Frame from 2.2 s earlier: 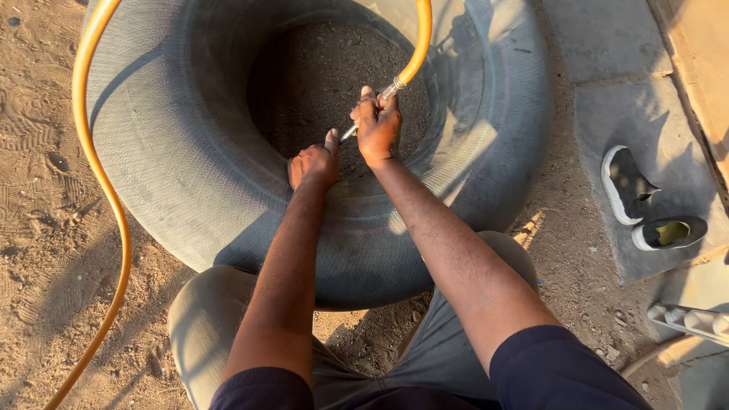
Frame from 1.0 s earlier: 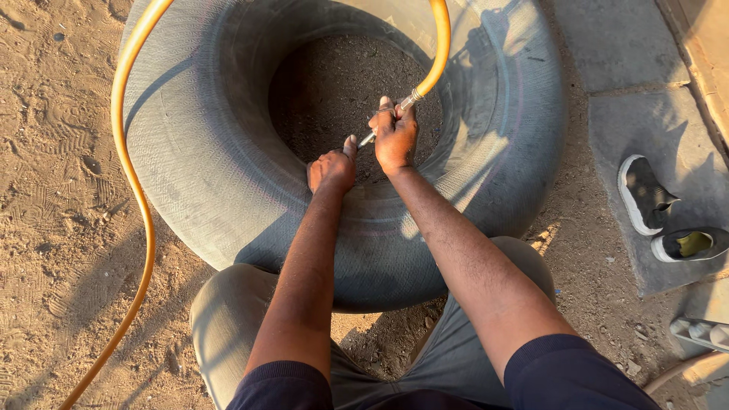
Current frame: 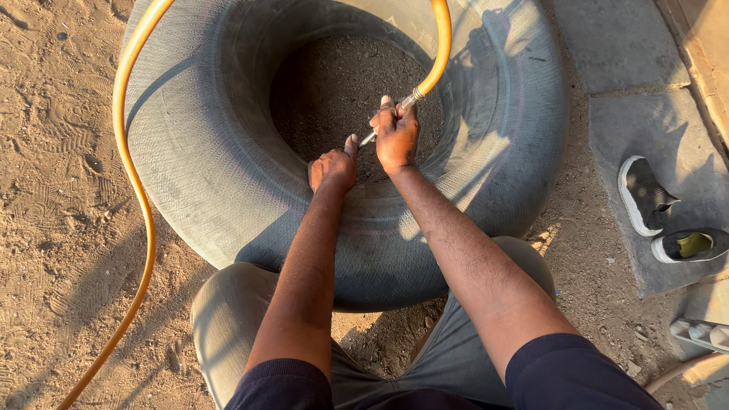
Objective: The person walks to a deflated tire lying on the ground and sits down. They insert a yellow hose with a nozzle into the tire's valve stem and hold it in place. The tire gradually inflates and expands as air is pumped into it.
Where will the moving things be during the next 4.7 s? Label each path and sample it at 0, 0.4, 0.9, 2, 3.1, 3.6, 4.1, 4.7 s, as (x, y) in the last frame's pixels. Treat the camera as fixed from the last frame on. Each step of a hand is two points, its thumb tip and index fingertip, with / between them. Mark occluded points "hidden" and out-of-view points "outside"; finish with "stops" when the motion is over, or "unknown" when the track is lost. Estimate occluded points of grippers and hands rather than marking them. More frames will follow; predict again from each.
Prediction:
yellow air hose with metal nozzle: (417, 93) (418, 96) (421, 98) (422, 96) (416, 95) (414, 95) (412, 95) (341, 281)
left hand: (353, 135)/(347, 160) (355, 136)/(347, 163) (357, 141)/(348, 166) (356, 136)/(346, 161) (352, 136)/(345, 162) (350, 137)/(345, 164) (355, 139)/(344, 165) (270, 149)/(283, 146)
right hand: (386, 100)/(388, 109) (387, 101)/(389, 111) (389, 105)/(393, 115) (389, 102)/(392, 112) (384, 101)/(387, 110) (382, 102)/(384, 111) (381, 101)/(383, 111) (331, 301)/(347, 315)

